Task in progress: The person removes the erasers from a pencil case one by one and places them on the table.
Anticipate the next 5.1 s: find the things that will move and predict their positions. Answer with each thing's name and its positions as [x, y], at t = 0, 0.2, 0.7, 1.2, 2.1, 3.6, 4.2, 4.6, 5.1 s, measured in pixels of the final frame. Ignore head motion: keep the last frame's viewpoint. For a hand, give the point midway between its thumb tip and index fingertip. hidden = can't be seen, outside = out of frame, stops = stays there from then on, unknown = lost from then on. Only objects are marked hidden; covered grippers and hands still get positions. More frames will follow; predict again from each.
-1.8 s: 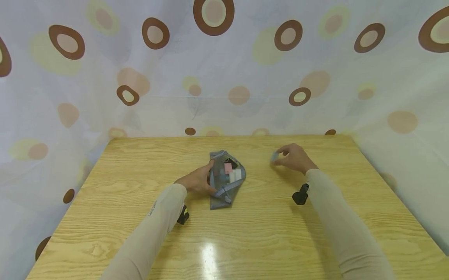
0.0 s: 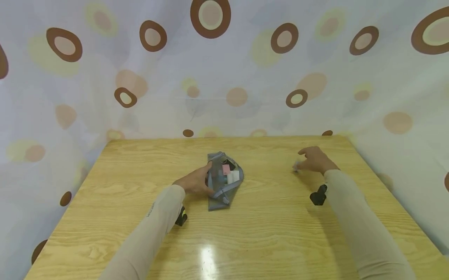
white eraser: [230, 177] [230, 177] [230, 177] [230, 177] [230, 177] [231, 179] [234, 173] [242, 164] [258, 154]
right hand: [298, 160] [288, 157] [260, 156] [241, 164] [234, 176] [236, 180] [238, 172] [247, 164] [262, 155]

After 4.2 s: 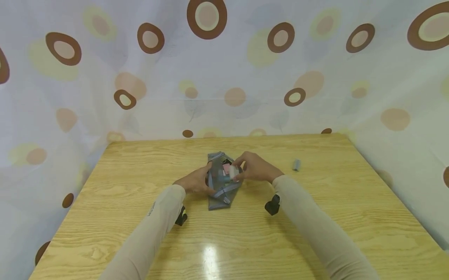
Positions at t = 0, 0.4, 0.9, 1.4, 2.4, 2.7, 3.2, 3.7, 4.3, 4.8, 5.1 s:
white eraser: [234, 172] [241, 164] [257, 153] [271, 150] [285, 161] [285, 163] [285, 164] [286, 165] hidden hidden hidden
right hand: [237, 171] [246, 163] [261, 154] [274, 151] [288, 162] [287, 165] [288, 167] [288, 168] [284, 160] [269, 154] [259, 154]

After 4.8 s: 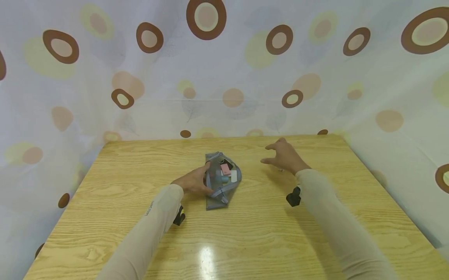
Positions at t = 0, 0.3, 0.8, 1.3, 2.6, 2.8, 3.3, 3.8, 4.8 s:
right hand: [267, 154] [257, 155] [243, 159] [234, 164] [232, 167] stops

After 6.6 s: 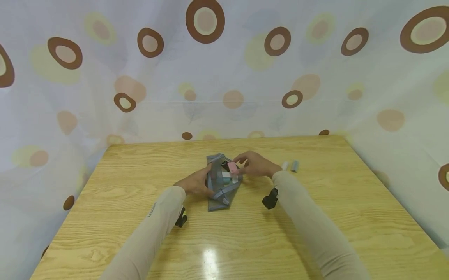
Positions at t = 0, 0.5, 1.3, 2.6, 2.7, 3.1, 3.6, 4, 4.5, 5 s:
pink eraser: [233, 167] [242, 164] [258, 164] [270, 172] [271, 173] [272, 176] stops
right hand: [238, 167] [247, 164] [262, 163] [274, 171] [274, 171] [276, 174] [277, 176] [278, 177] [279, 176] [272, 167]

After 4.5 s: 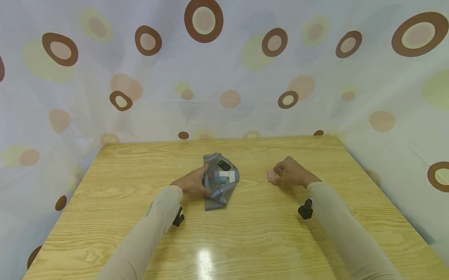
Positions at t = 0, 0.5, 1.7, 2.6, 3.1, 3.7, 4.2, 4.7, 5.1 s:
right hand: [276, 175] [269, 166] [241, 163] [231, 174] [231, 177] [231, 179] [231, 178] [232, 179] [235, 182]

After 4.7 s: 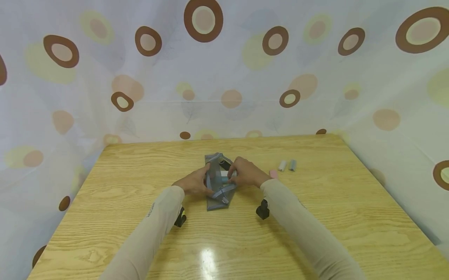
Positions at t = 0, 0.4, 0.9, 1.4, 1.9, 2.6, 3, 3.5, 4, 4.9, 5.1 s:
long light blue eraser: hidden hidden hidden hidden hidden hidden hidden hidden [236, 176] [247, 170] [254, 170]
right hand: [234, 179] [236, 182] [236, 183] [237, 183] [238, 183] [237, 182] [238, 181] [239, 180] [240, 176] [254, 168] [261, 168]

